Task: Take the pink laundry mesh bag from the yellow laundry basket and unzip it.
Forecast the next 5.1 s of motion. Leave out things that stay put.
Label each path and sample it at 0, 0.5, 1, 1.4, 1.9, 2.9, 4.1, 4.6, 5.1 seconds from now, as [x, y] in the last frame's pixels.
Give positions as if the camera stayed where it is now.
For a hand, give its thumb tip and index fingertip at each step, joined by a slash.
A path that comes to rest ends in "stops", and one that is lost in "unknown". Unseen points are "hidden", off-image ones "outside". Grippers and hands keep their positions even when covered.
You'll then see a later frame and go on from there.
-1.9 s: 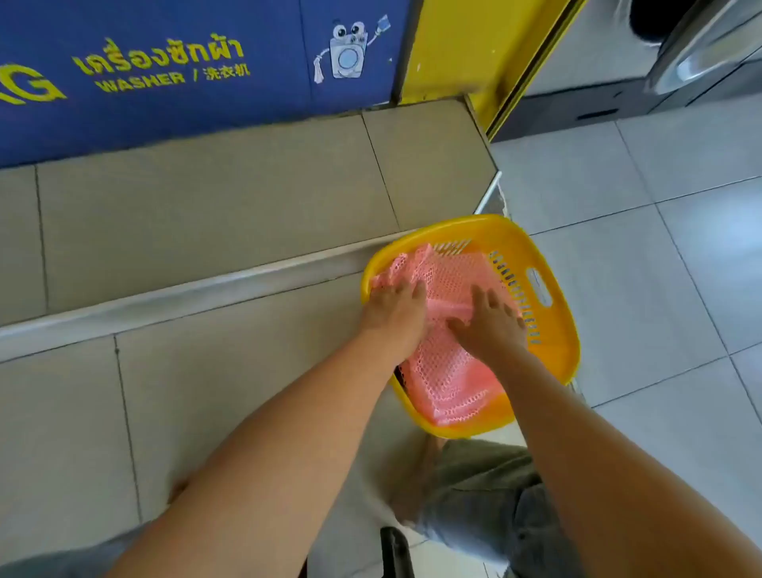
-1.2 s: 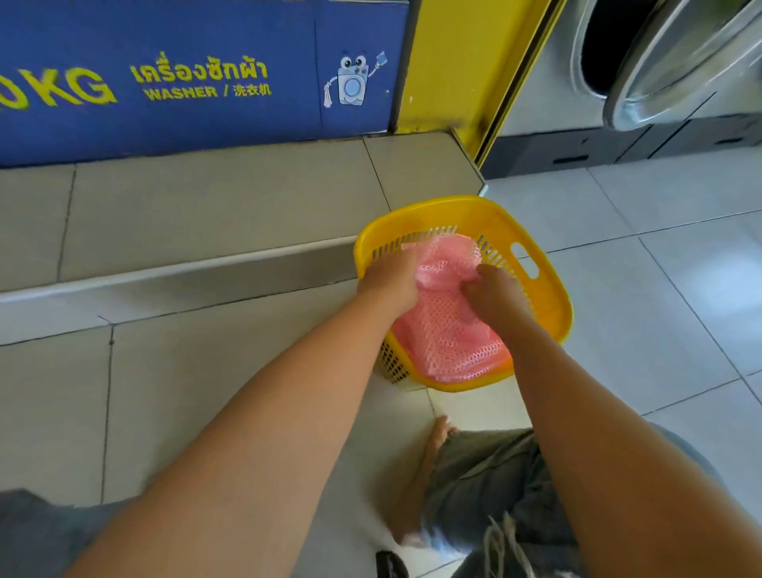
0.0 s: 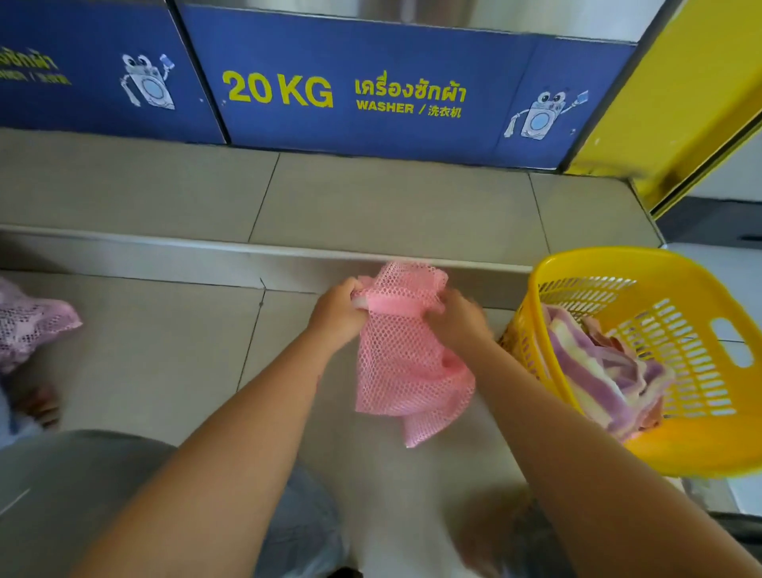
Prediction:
pink mesh laundry bag: [408, 354] [396, 367] [396, 371] [377, 361] [379, 371] [357, 340] [372, 382] [383, 389] [414, 343]
left hand: [364, 309]/[368, 301] [376, 330]/[377, 315] [372, 331]/[374, 322] [327, 312]/[330, 313] [381, 350]/[370, 304] [278, 293]/[277, 300] [349, 314]/[341, 323] [352, 366]/[337, 359] [359, 266]/[373, 274]
right hand: [427, 309]/[436, 296] [383, 328]/[385, 319] [386, 333]/[381, 338] [416, 325]/[408, 331] [412, 326]/[408, 330] [460, 302]/[459, 307] [409, 333]/[406, 337] [426, 351]/[452, 344] [513, 288]/[507, 285]

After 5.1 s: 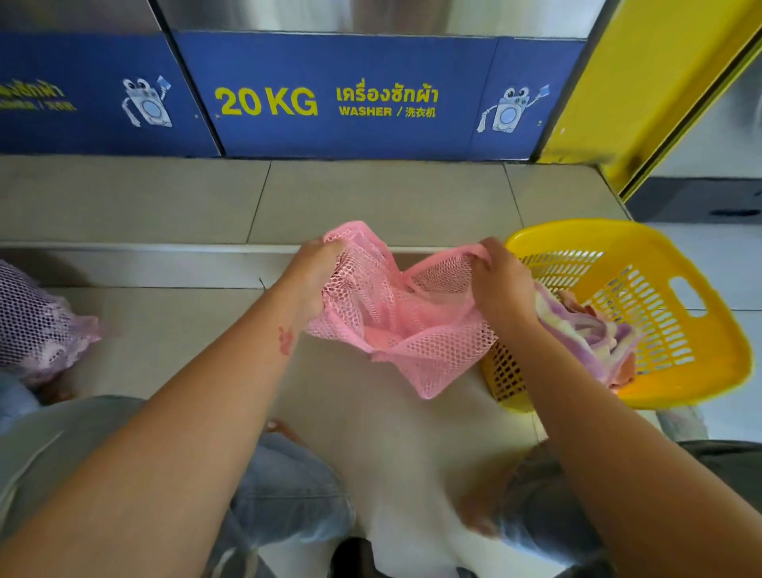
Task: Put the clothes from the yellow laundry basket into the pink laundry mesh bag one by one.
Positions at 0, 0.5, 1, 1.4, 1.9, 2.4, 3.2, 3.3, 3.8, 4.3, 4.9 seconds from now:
pink mesh laundry bag: [399, 312] [469, 302] [484, 308] [485, 307] [487, 306] [467, 282] [430, 293] [425, 293] [442, 296] [451, 295] [456, 297]
purple and white striped towel: [589, 336] [589, 336] [569, 324] [578, 318] [647, 216] [529, 279] [492, 273] [474, 298] [522, 347] stops
small navy blue cloth: hidden hidden hidden hidden [558, 299] [558, 299] [558, 299] [558, 299] [547, 298] [538, 296] [554, 276]
left hand: [346, 248]/[358, 253] [458, 161]/[467, 186] [464, 184]/[481, 215] [467, 185]/[483, 216] [477, 177]/[489, 210] [491, 145]/[498, 172] [425, 171]/[430, 203] [432, 166]/[445, 203] [431, 174]/[437, 207] [436, 183]/[445, 206] [437, 185]/[446, 208]
right hand: [481, 256]/[477, 255] [562, 306]/[579, 299] [570, 335]/[596, 337] [609, 306]/[605, 291] [729, 176]/[741, 151] [483, 335]/[475, 332] [515, 227]/[527, 201] [470, 263]/[463, 237] [535, 266]/[523, 256] [531, 303]/[537, 311] [571, 272]/[575, 260]

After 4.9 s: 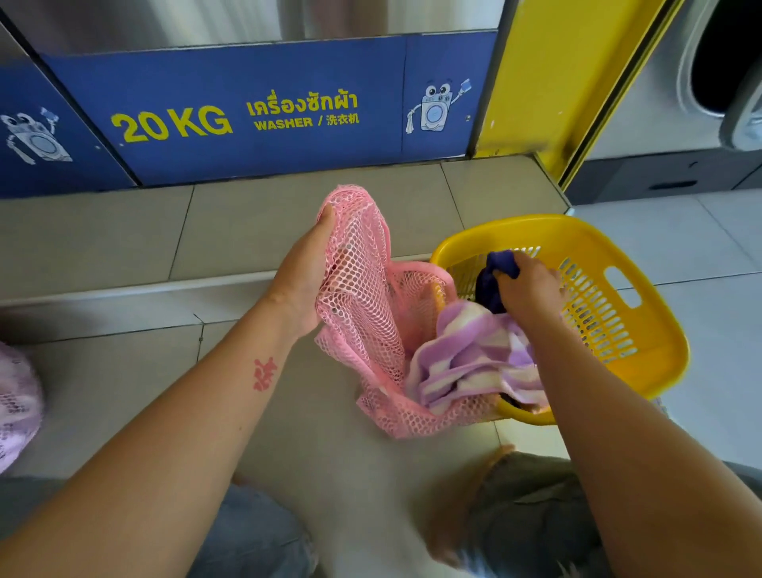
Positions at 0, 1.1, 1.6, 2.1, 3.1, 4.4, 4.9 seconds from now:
pink mesh laundry bag: [377, 324] [346, 327] [340, 327] [377, 317] [386, 305] [365, 318] [365, 319]
purple and white striped towel: [474, 360] [474, 360] [475, 338] [455, 358] stops
small navy blue cloth: [495, 278] [394, 360] stops
green and white striped towel: hidden hidden hidden hidden [483, 282] [522, 248] [509, 209]
dark slate-blue garment: hidden hidden hidden hidden [467, 299] [491, 292] [473, 372]
left hand: [336, 208]/[358, 227] [319, 187]/[347, 213] [312, 190]/[344, 218] [358, 190]/[380, 211] [371, 195]/[398, 216] [319, 176]/[353, 203] [321, 176]/[361, 197]
right hand: [505, 276]/[509, 261] [405, 323]/[410, 276] [377, 341]/[365, 300] [505, 301]/[530, 280] [485, 289]/[479, 280] [563, 225]/[570, 202] [543, 130]/[545, 118]

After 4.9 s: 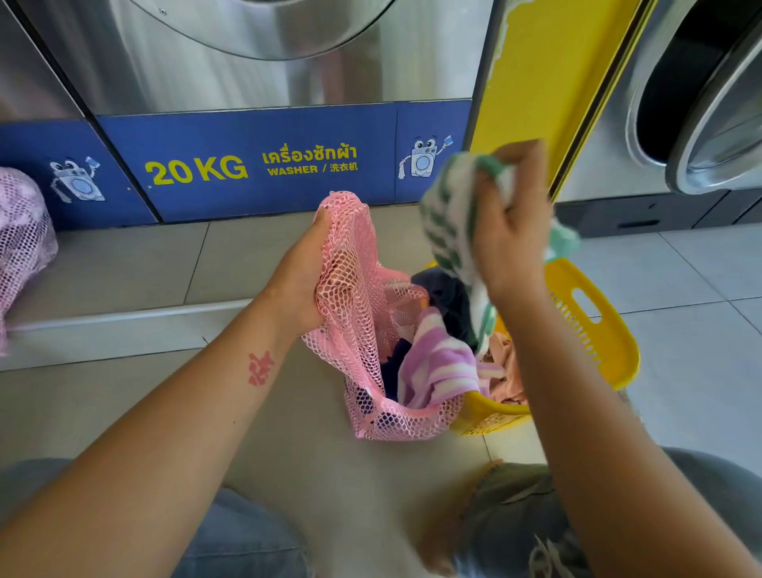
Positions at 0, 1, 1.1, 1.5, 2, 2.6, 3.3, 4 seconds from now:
pink mesh laundry bag: [363, 324] [349, 328] [349, 326] [335, 326] [336, 329] [332, 329] [347, 331] [346, 333]
green and white striped towel: [467, 226] [417, 245] [402, 209] [407, 330] [409, 345] [355, 360] [381, 362] [381, 362]
dark slate-blue garment: [445, 300] [445, 300] [445, 300] [445, 300] [445, 300] [445, 300] [458, 304] [483, 284]
left hand: [330, 208]/[361, 226] [314, 219]/[349, 240] [316, 218]/[354, 235] [312, 217]/[344, 241] [315, 226]/[344, 249] [310, 225]/[339, 251] [334, 239]/[357, 260] [323, 242]/[357, 264]
right hand: [491, 174]/[491, 166] [470, 228]/[472, 202] [445, 224]/[447, 195] [376, 336]/[373, 315] [421, 348]/[462, 305] [346, 360]/[353, 312] [442, 310]/[489, 301] [518, 277]/[515, 260]

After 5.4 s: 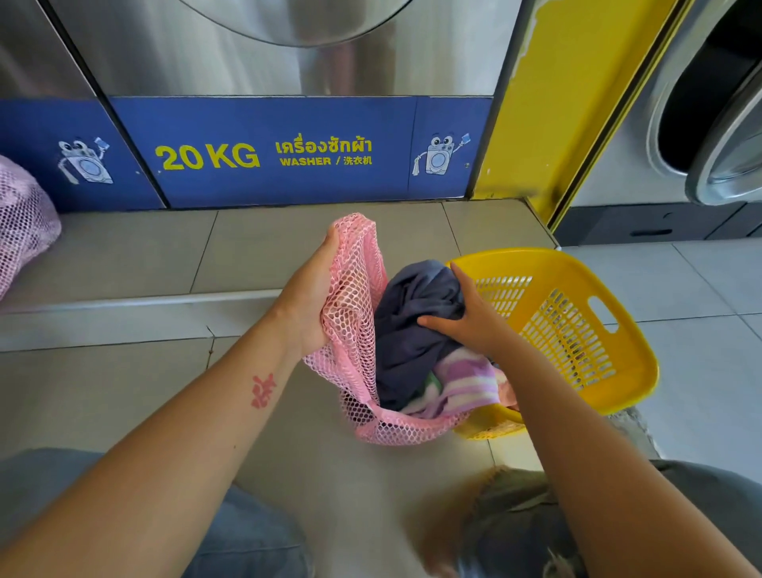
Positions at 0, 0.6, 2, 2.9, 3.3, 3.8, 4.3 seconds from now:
pink mesh laundry bag: [355, 331] [351, 329] [357, 333] [368, 333] [391, 332] [394, 335] [373, 335]
dark slate-blue garment: [414, 328] [421, 293] [426, 331] [405, 373] stops
gray and green cloth with black trim: hidden hidden hidden hidden [467, 338] [470, 330] [492, 255]
left hand: [340, 228]/[364, 253] [330, 222]/[362, 244] [338, 222]/[365, 248] [350, 229]/[370, 253] [387, 233]/[404, 253] [392, 236]/[413, 258] [350, 232]/[381, 253]
right hand: [417, 318]/[450, 266] [439, 249]/[434, 208] [414, 255]/[448, 231] [464, 314]/[478, 287] [480, 351]/[506, 328] [477, 321]/[475, 319] [578, 207]/[572, 206]

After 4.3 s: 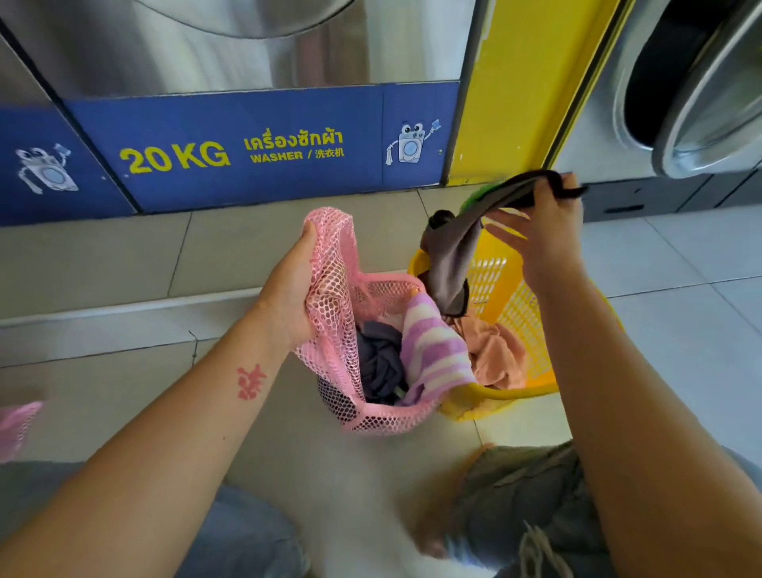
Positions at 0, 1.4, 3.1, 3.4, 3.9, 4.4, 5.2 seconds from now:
pink mesh laundry bag: [348, 324] [314, 325] [381, 323] [361, 325] [349, 332] [317, 316] [317, 325]
gray and green cloth with black trim: [458, 238] [357, 328] [390, 369] stops
peach garment: [492, 352] [492, 352] [476, 352] [483, 331] [511, 239] [385, 332] [402, 321]
left hand: [316, 223]/[351, 243] [284, 223]/[321, 245] [371, 237]/[408, 253] [346, 228]/[376, 248] [328, 226]/[358, 243] [304, 220]/[348, 241] [302, 226]/[344, 251]
right hand: [537, 185]/[532, 185] [344, 363]/[330, 326] [475, 342]/[478, 338] [503, 296]/[499, 295] [595, 149]/[582, 113] [368, 327]/[375, 307] [434, 262]/[440, 264]

